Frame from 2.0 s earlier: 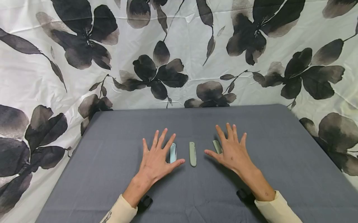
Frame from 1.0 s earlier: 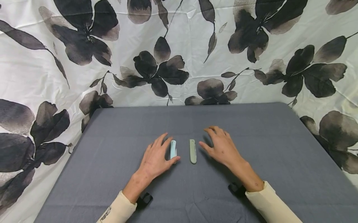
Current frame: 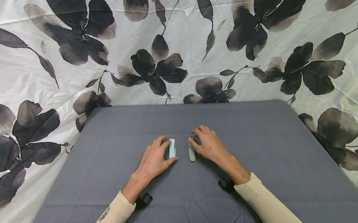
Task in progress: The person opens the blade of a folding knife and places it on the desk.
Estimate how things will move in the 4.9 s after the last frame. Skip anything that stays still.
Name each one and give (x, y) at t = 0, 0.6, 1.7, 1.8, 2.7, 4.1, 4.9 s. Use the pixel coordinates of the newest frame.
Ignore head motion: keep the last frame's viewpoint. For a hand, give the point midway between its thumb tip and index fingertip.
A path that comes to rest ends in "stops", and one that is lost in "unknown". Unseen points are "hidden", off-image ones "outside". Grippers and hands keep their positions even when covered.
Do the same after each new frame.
light blue folding knife: (172, 149) (172, 149) (172, 149) (172, 149) (172, 149) (172, 145) (173, 141)
right hand: (194, 138) (189, 138) (183, 138) (182, 138) (178, 138) (176, 137) (177, 134)

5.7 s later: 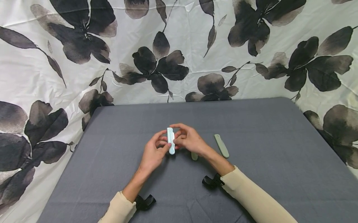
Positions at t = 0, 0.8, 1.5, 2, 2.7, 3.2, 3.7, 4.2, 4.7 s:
right hand: (175, 134) (175, 133) (177, 134) (175, 136) (176, 137) (180, 136) (183, 137) (185, 138) (186, 138)

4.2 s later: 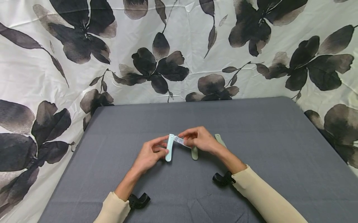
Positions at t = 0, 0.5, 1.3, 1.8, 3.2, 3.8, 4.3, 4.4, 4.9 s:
light blue folding knife: (171, 144) (171, 146) (170, 149) (172, 152) (171, 153) (168, 159) (168, 158) (167, 158) (170, 154)
left hand: (173, 144) (173, 147) (174, 152) (173, 153) (173, 154) (173, 158) stops
right hand: (186, 140) (186, 141) (188, 142) (188, 143) (187, 145) (187, 149) (187, 149) (187, 149) (185, 145)

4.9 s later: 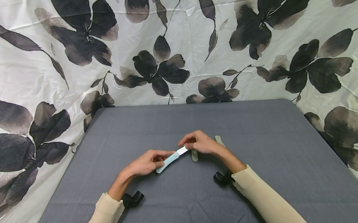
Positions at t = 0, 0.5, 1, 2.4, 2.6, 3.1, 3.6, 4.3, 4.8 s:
light blue folding knife: (173, 157) (174, 150) (164, 154) (163, 156) (164, 158) (161, 148) stops
left hand: (174, 159) (175, 155) (173, 160) (172, 161) (172, 160) (175, 157) (192, 153) (195, 158) (196, 159)
right hand: (186, 147) (183, 132) (182, 131) (177, 136) (178, 137) (184, 135) (196, 136) (198, 143) (197, 146)

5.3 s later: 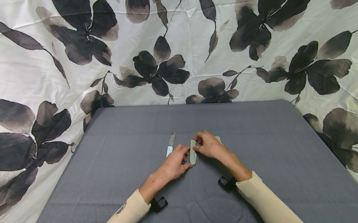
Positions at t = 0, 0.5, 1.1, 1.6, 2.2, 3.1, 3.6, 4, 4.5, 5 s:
sage green folding knife: (193, 152) (191, 147) (191, 146) (189, 146) (190, 142) (190, 141) (189, 142) (189, 141) (189, 144) (190, 146)
left hand: (196, 157) (195, 151) (194, 150) (193, 143) (192, 141) (192, 140) (192, 142) (191, 143) (191, 145) (191, 147)
right hand: (198, 145) (198, 140) (197, 138) (194, 138) (198, 135) (199, 137) (200, 138) (202, 138) (203, 139) (204, 140)

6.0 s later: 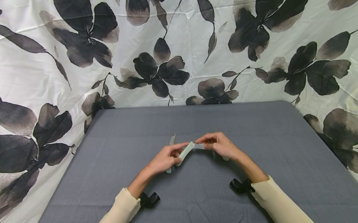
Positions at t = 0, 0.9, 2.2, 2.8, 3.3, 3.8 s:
sage green folding knife: (187, 149) (190, 154) (194, 155) (193, 150) stops
left hand: (190, 152) (190, 157) (193, 161) (196, 160) stops
right hand: (204, 144) (205, 147) (204, 143) (201, 133) stops

